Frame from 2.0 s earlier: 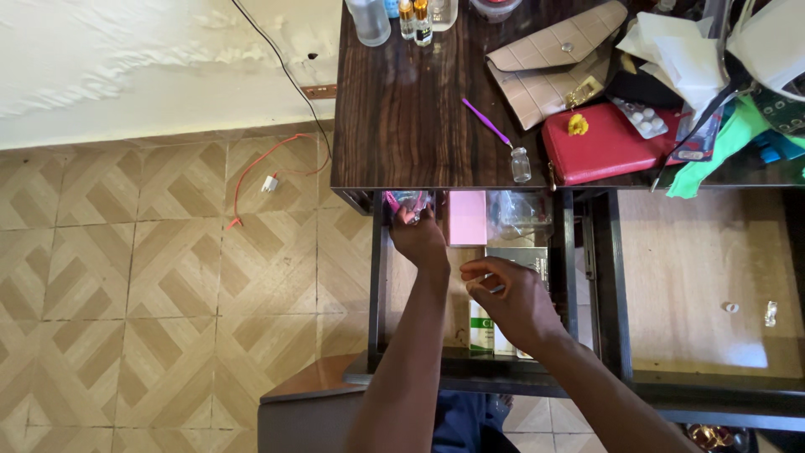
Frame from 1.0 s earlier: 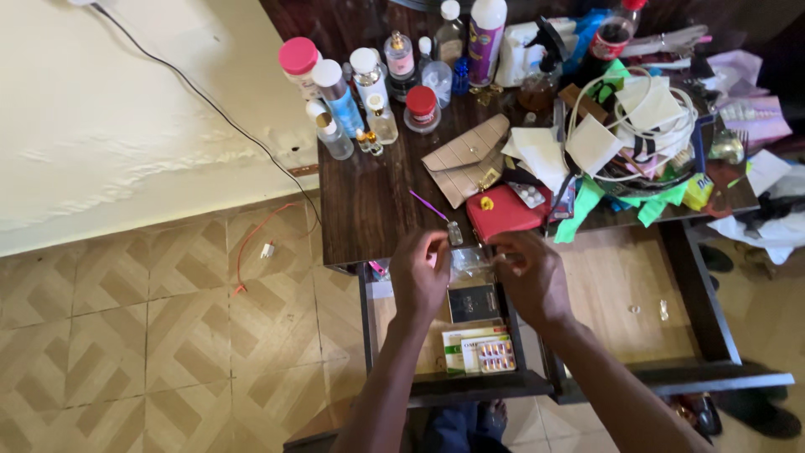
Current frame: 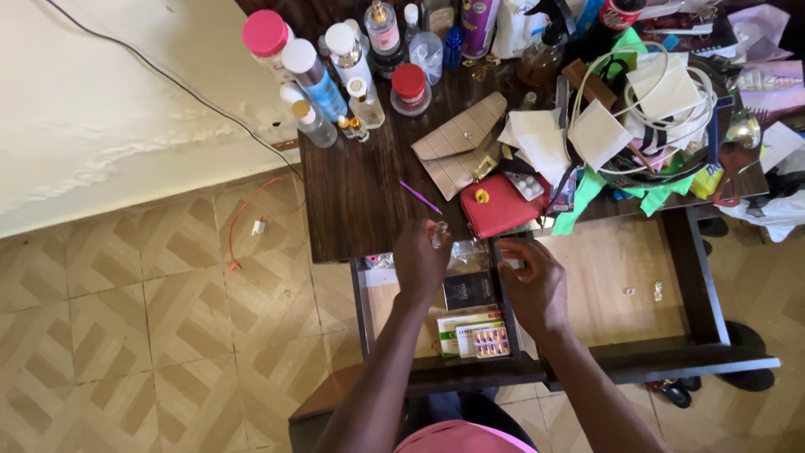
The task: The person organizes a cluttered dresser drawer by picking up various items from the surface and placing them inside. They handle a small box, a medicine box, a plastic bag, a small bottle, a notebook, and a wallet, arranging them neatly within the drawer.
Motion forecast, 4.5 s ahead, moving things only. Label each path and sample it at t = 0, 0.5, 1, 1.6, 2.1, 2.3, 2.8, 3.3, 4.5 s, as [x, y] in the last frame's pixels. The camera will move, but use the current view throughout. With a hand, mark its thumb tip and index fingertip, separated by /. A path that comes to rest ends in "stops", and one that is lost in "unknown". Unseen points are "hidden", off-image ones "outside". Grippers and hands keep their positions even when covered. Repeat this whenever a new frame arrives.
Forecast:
small clear glass vial: [439, 234] [421, 294] [399, 322] hidden hidden hidden hidden hidden hidden
left hand: [445, 235]/[435, 229] [432, 296]/[419, 280] [405, 325]/[398, 316] [380, 278]/[377, 283] [373, 291]/[374, 292] [373, 287]/[373, 288] [368, 266]/[368, 259] [375, 274]/[373, 261] [490, 175]/[487, 169]
right hand: [504, 264]/[502, 242] [509, 307]/[507, 275] [510, 357]/[506, 323] [500, 364]/[496, 331] [492, 360]/[489, 329] [489, 358]/[486, 328] [489, 365]/[486, 335] [488, 364]/[485, 334] [558, 262]/[573, 226]

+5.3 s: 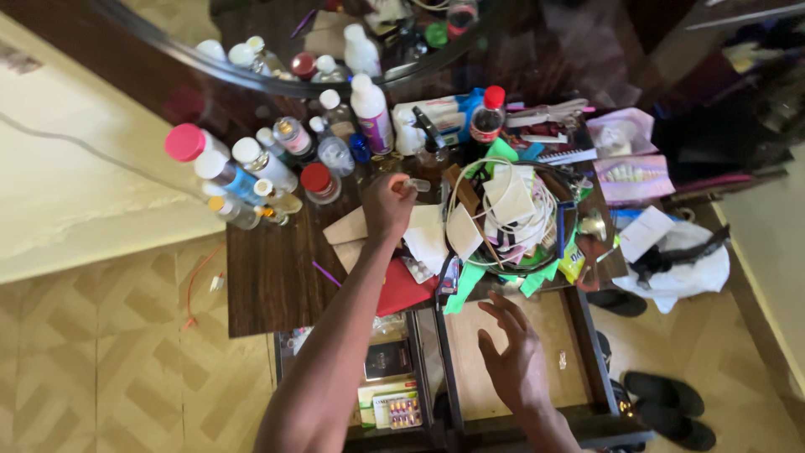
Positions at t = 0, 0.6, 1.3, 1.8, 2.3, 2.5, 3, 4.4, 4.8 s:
small clear glass vial: [418, 185] [303, 357] hidden hidden hidden hidden hidden hidden hidden
left hand: [412, 187]/[406, 179] [314, 355]/[306, 348] [312, 342]/[312, 343] [311, 334]/[312, 343] [324, 354]/[310, 344] [344, 356]/[327, 342] [385, 281]/[374, 267] [441, 200]/[442, 186] [443, 191]/[438, 181]
right hand: [483, 334]/[483, 302] [396, 354]/[389, 327] [359, 400]/[357, 373] [365, 410]/[364, 385] [373, 406]/[369, 381] [391, 383]/[388, 354] [445, 305]/[444, 274] [431, 310]/[435, 282] [432, 327]/[438, 299]

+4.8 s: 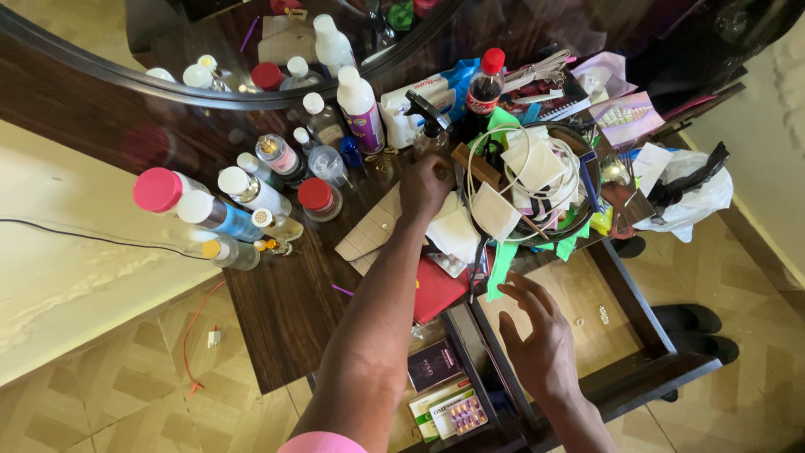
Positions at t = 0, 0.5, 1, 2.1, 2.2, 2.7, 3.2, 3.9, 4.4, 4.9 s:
small clear glass vial: hidden [395, 260] [337, 400] hidden hidden hidden hidden hidden hidden hidden
left hand: [455, 175]/[447, 165] [396, 268]/[383, 260] [345, 399]/[334, 396] [360, 367]/[345, 356] [366, 368]/[347, 357] [440, 403]/[412, 381] [470, 427]/[441, 405] [359, 263]/[350, 251] [354, 256]/[339, 243] [344, 250]/[333, 236]
right hand: [503, 317]/[502, 285] [491, 339]/[488, 306] [461, 396]/[446, 366] [458, 400]/[447, 373] [461, 401]/[448, 374] [516, 430]/[503, 393] outside/[575, 418] [485, 372]/[482, 331] [459, 372]/[459, 332] [448, 382]/[446, 342]

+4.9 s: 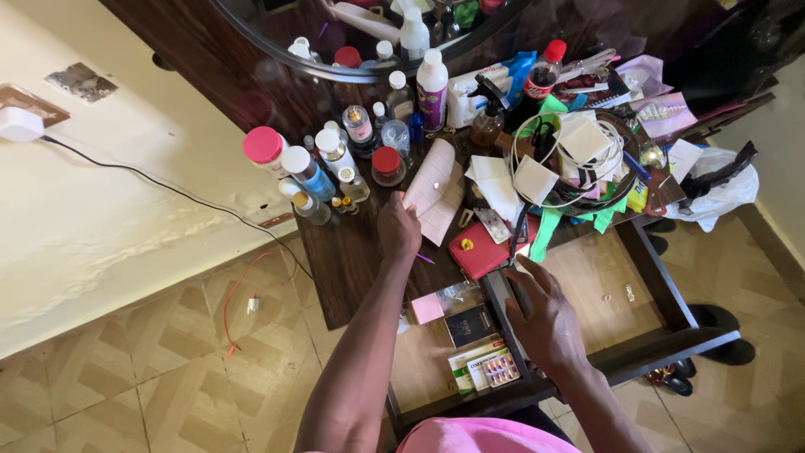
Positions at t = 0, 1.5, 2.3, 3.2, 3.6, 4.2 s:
beige envelope wallet: [435, 191] [530, 390] [424, 351] [431, 348] [430, 343] [425, 344]
left hand: [412, 207]/[404, 195] [500, 445]/[494, 413] [417, 372]/[404, 372] [469, 363]/[422, 344] [472, 359]/[418, 341] [460, 360]/[409, 342]
right hand: [508, 304]/[509, 272] [570, 390]/[558, 370] [517, 378]/[510, 358] [533, 387]/[527, 368] stops

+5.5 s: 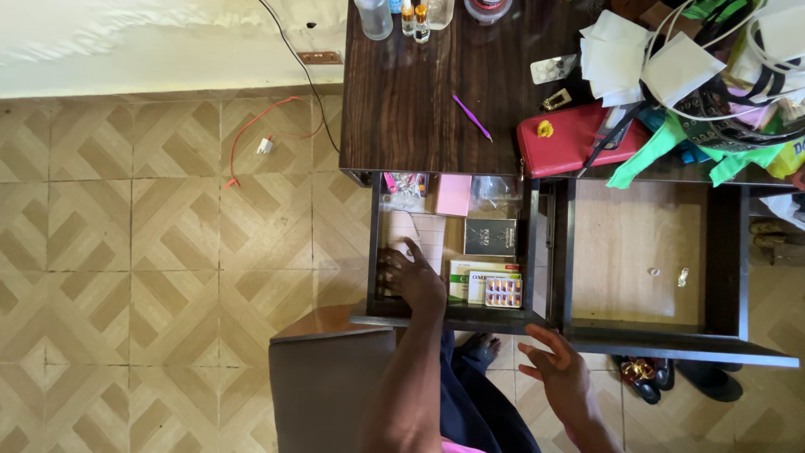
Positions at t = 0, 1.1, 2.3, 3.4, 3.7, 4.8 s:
beige envelope wallet: [416, 247] [416, 248] [455, 254] [471, 233] [472, 237] [474, 240]
left hand: [440, 277]/[403, 239] [452, 283]/[405, 244] [479, 289]/[440, 253] [416, 228]/[415, 201] [416, 207]/[420, 189] [395, 223]/[399, 218]
right hand: [533, 348]/[534, 327] [512, 341]/[512, 320] [489, 297]/[480, 288] [489, 275]/[497, 254] stops

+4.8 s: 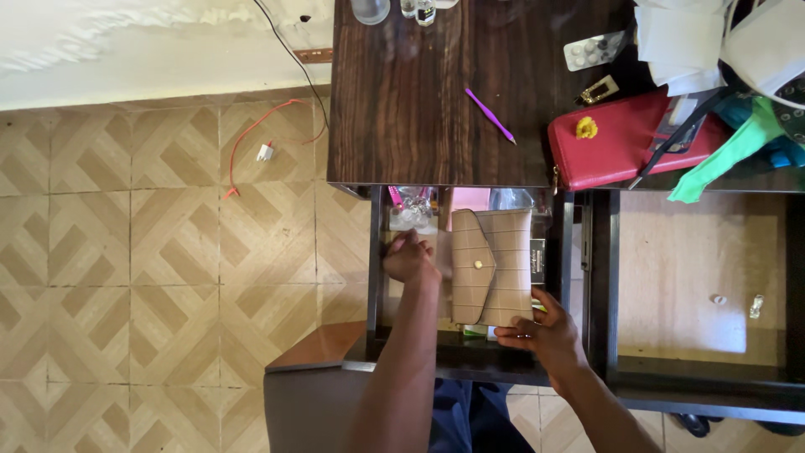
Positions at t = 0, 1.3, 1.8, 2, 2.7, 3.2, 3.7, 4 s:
beige envelope wallet: [491, 267] [489, 259] [494, 256] [492, 260] [430, 277] stops
left hand: [400, 241]/[404, 235] [418, 223]/[409, 201] [429, 239]/[422, 230] [438, 228]/[428, 213] [401, 248]/[385, 240] [419, 246]/[415, 243] [434, 262]/[423, 229] [435, 258]/[425, 231]
right hand: [515, 316]/[519, 291] [513, 304]/[524, 280] [515, 303]/[522, 280] [513, 308]/[519, 284] [456, 325]/[460, 314] [449, 300]/[451, 274] [452, 300]/[454, 261] [472, 267]/[447, 243]

